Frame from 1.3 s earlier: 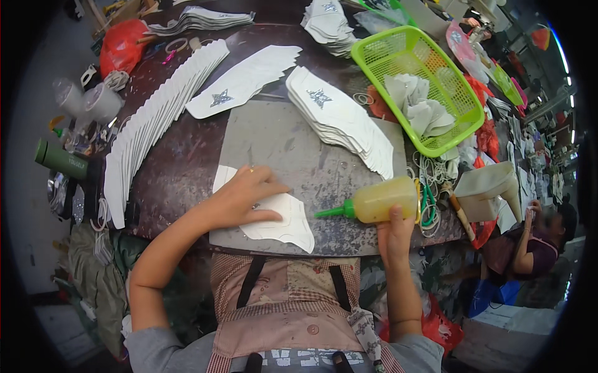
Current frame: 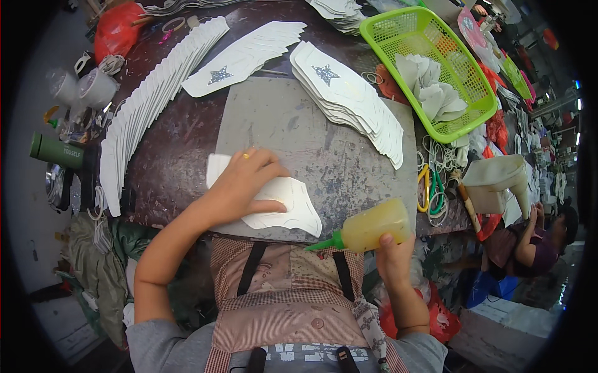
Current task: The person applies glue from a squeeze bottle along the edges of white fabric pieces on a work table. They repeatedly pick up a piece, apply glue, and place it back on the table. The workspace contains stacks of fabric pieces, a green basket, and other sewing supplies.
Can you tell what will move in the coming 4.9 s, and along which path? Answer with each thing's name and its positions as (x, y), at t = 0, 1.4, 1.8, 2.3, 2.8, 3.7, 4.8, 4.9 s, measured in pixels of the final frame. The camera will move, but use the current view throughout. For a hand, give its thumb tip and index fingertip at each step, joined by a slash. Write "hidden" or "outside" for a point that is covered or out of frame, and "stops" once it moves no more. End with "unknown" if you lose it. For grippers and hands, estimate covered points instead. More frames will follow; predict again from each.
yellow glue squeeze bottle with green nozzle: (372, 228) (424, 184) (423, 184) (430, 192) (369, 167) (375, 202) (419, 197) (425, 192)
white fabric piece with glitter star: (264, 198) (227, 70) (232, 64) (232, 64) (232, 64) (232, 64) (232, 64) hidden
white fabric piece with glitter star: (348, 90) (348, 90) (354, 91) (325, 148) (265, 194) (265, 194) (254, 154) (236, 94)
left hand: (282, 210)/(285, 176) (224, 61)/(212, 46) (348, 80)/(354, 65) (339, 139)/(340, 124) (280, 211)/(285, 178) (282, 209)/(284, 177) (256, 150)/(254, 130) (229, 76)/(228, 65)
right hand: (386, 233)/(383, 213) (441, 195)/(430, 174) (440, 194)/(430, 175) (449, 202)/(436, 180) (383, 164)/(372, 156) (388, 204)/(382, 190) (436, 204)/(422, 183) (443, 202)/(430, 180)

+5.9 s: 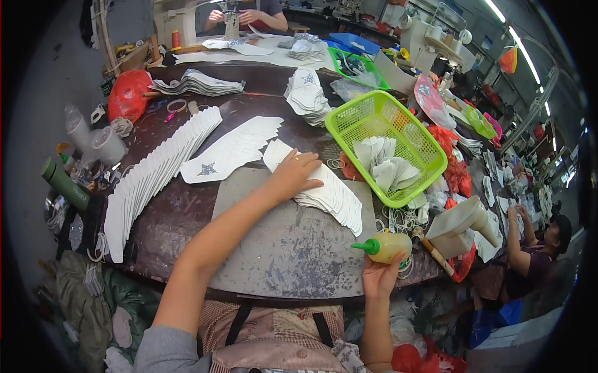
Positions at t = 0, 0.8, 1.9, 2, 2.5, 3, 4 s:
yellow glue squeeze bottle with green nozzle: (389, 248) (329, 233) (343, 275) (347, 271) (345, 269) (325, 229) (393, 250)
white fabric piece with glitter star: (318, 179) (246, 256) (245, 262) (245, 261) (245, 262) (243, 261) (216, 167)
left hand: (319, 182)/(319, 163) (260, 268)/(271, 246) (260, 268)/(261, 246) (259, 268)/(260, 245) (259, 268)/(260, 245) (260, 268)/(261, 244) (214, 156)/(215, 152)
right hand: (405, 252)/(392, 236) (338, 229)/(332, 225) (354, 273)/(351, 261) (357, 271)/(353, 259) (355, 270)/(353, 259) (335, 226)/(331, 221) (412, 254)/(395, 239)

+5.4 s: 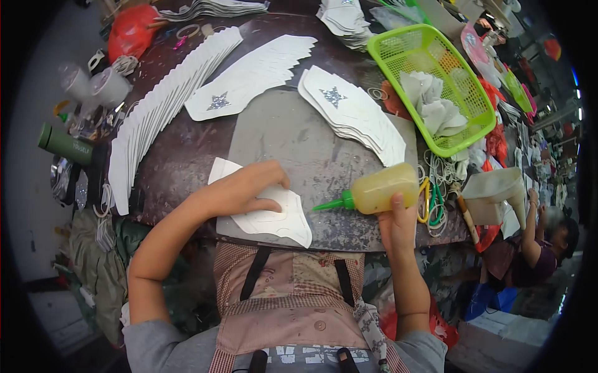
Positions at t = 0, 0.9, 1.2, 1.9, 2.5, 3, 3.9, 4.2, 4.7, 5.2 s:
yellow glue squeeze bottle with green nozzle: (381, 191) (366, 194) (367, 221) (381, 215) (423, 203) (422, 202) (387, 191) (365, 172) (366, 185) (373, 217)
white fabric piece with glitter star: (264, 203) (265, 205) (263, 207) (263, 213) (229, 96) stops
white fabric piece with glitter star: (355, 109) (355, 109) (355, 109) (355, 109) (355, 109) (355, 116) (268, 198) stops
left hand: (278, 212)/(285, 188) (279, 210)/(285, 189) (278, 209)/(281, 187) (275, 210)/(272, 188) (225, 84)/(222, 76) (362, 117)/(359, 95) (283, 211)/(297, 184) (286, 211)/(300, 173) stops
right hand: (398, 193)/(392, 176) (378, 194)/(373, 183) (380, 225)/(376, 208) (393, 217)/(389, 200) (443, 211)/(429, 190) (442, 211)/(429, 190) (408, 194)/(397, 179) (377, 170)/(370, 163) (375, 185)/(372, 175) (383, 222)/(381, 207)

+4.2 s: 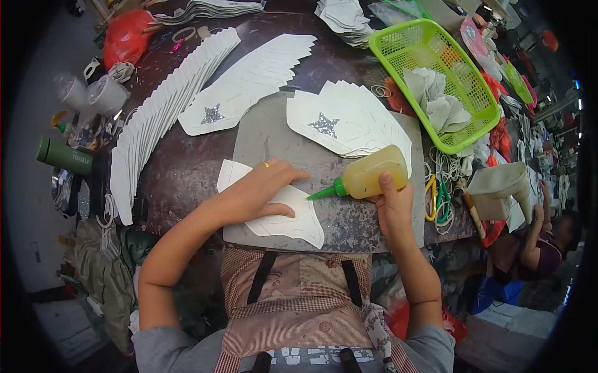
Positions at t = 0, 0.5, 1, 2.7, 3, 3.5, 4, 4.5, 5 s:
yellow glue squeeze bottle with green nozzle: (372, 173) (374, 187) (382, 219) (425, 198) (428, 197) (374, 184) (363, 168) (375, 197) (381, 215)
white fabric piece with glitter star: (275, 203) (274, 205) (273, 207) (220, 104) stops
white fabric piece with glitter star: (347, 129) (347, 129) (347, 129) (349, 126) (344, 134) (266, 207) stops
left hand: (293, 216)/(306, 177) (293, 216)/(308, 177) (292, 216)/(304, 175) (356, 134)/(354, 108) (354, 138)/(354, 115) (283, 217)/(286, 187) stops
right hand: (385, 171)/(377, 164) (383, 187)/(379, 176) (392, 224)/(389, 209) (445, 207)/(429, 184) (449, 205)/(431, 182) (391, 187)/(383, 170) (374, 163)/(368, 157) (387, 196)/(381, 183) (394, 220)/(390, 205)

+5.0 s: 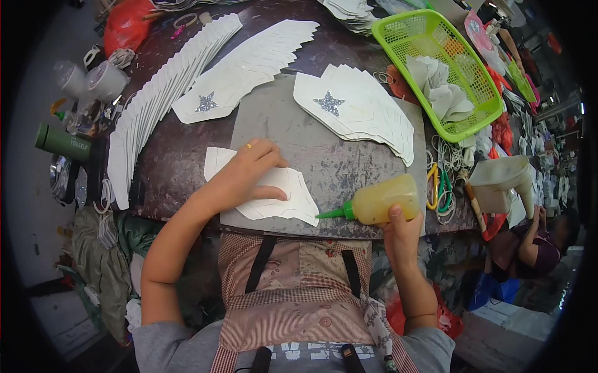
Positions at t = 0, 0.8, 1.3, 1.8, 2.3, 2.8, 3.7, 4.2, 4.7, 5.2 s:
yellow glue squeeze bottle with green nozzle: (382, 200) (429, 184) (433, 191) (432, 191) (377, 162) (374, 164) (393, 200) (386, 205) (431, 189) (433, 193)
white fabric piece with glitter star: (264, 188) (214, 95) (218, 94) (218, 94) (218, 94) (218, 94) (218, 94) (218, 94) hidden hidden
white fabric piece with glitter star: (352, 111) (352, 111) (354, 122) (316, 170) (274, 190) (272, 192) (267, 201) (264, 199) (204, 103) (210, 98)
left hand: (282, 200)/(283, 167) (220, 83)/(215, 68) (364, 129)/(361, 102) (320, 161)/(327, 145) (293, 207)/(299, 173) (293, 207)/(296, 175) (287, 206)/(283, 175) (289, 206)/(286, 176) (209, 85)/(207, 77) (362, 136)/(364, 107)
right hand: (396, 205)/(391, 190) (447, 192)/(434, 170) (452, 199)/(437, 176) (454, 198)/(435, 176) (391, 159)/(380, 151) (385, 159)/(378, 153) (408, 202)/(399, 189) (402, 210)/(395, 193) (449, 197)/(437, 177) (452, 202)/(439, 180)

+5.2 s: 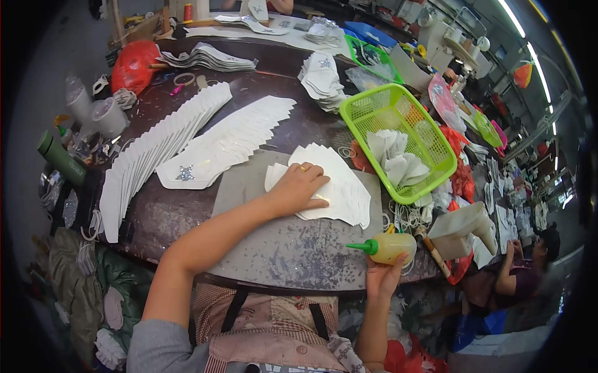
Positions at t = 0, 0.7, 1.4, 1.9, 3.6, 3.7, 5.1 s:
yellow glue squeeze bottle with green nozzle: (391, 249) (355, 239) (335, 236) (341, 269) (388, 244) (388, 244) (339, 222)
white fabric piece with glitter star: (316, 194) (246, 246) (248, 248) (246, 250) (190, 167) stops
white fabric piece with glitter star: hidden (313, 196) (313, 196) (313, 196) (310, 193) (311, 194) (250, 247)
left hand: (325, 205)/(328, 180) (262, 256)/(266, 236) (265, 257)/(265, 235) (263, 256)/(261, 234) (315, 197)/(318, 173) (315, 198)/(318, 174) (260, 259)/(270, 233)
right hand: (408, 254)/(396, 237) (373, 241)/(364, 227) (344, 234)/(341, 227) (350, 271)/(350, 259) (403, 250)/(395, 234) (403, 252)/(395, 236) (351, 221)/(342, 215)

